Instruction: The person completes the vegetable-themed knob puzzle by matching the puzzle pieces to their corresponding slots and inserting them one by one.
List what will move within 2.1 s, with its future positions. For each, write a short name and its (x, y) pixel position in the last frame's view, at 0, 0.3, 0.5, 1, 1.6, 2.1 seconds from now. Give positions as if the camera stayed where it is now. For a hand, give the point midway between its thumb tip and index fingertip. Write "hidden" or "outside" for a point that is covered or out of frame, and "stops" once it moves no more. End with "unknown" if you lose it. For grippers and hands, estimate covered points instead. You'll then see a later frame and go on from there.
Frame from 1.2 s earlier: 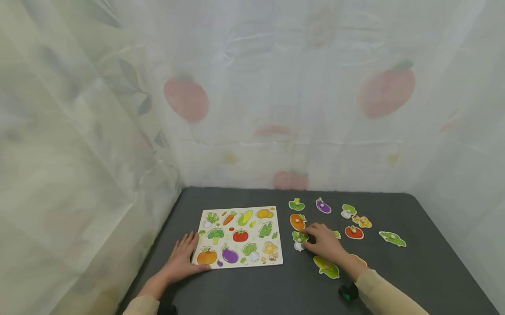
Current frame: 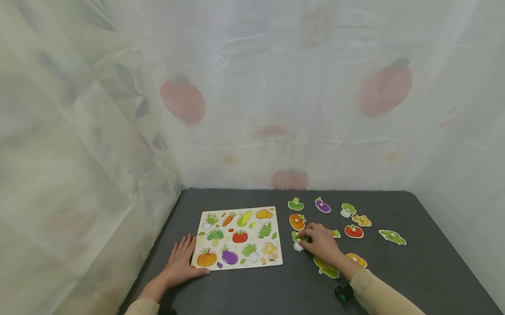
white radish puzzle piece with green leaves: (298, 241) (298, 241) (298, 241) (298, 241) (283, 230) (255, 222)
right hand: (293, 242) (293, 243) (293, 243) (293, 243) (278, 232) (248, 222)

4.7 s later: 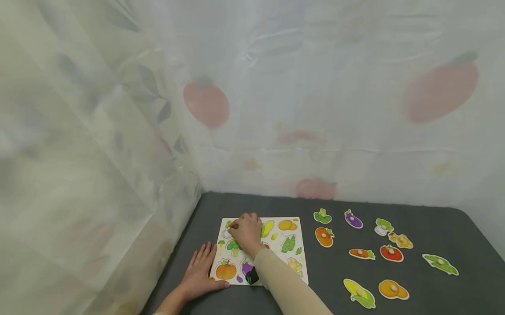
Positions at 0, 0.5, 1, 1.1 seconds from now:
right hand: (223, 229) (223, 229) (229, 220) (233, 217)

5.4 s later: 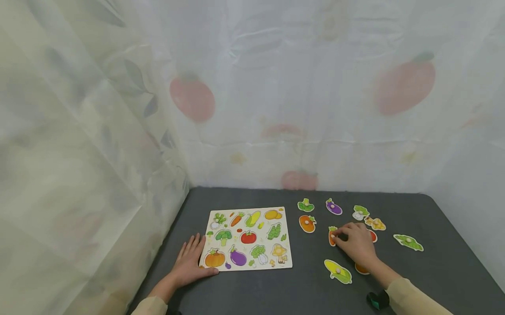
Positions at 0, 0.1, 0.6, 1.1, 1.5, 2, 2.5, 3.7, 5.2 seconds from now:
orange carrot puzzle piece: (333, 235) (333, 236) (333, 236) (333, 236) (333, 236) (321, 227) (286, 214) (242, 217) (235, 219)
right hand: (329, 239) (329, 239) (329, 239) (328, 238) (328, 238) (316, 229) (280, 216) (236, 218) (229, 222)

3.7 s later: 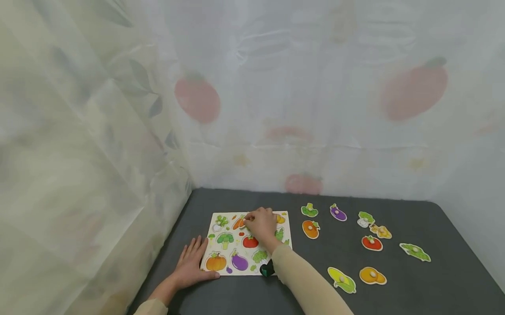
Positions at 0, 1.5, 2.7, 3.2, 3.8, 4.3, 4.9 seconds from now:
right hand: (239, 221) (231, 225) (286, 207) (328, 214) (332, 234) (337, 256) (337, 280)

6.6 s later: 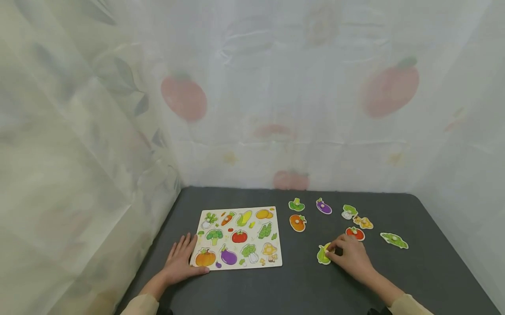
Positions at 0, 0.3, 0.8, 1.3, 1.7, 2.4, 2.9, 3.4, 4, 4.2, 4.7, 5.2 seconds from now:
yellow corn puzzle piece: (326, 253) (326, 253) (326, 254) (326, 253) (325, 253) (306, 233) (270, 219) (253, 218) (244, 217) stops
right hand: (322, 255) (322, 255) (321, 255) (321, 255) (321, 255) (302, 236) (264, 219) (248, 218) (240, 217) stops

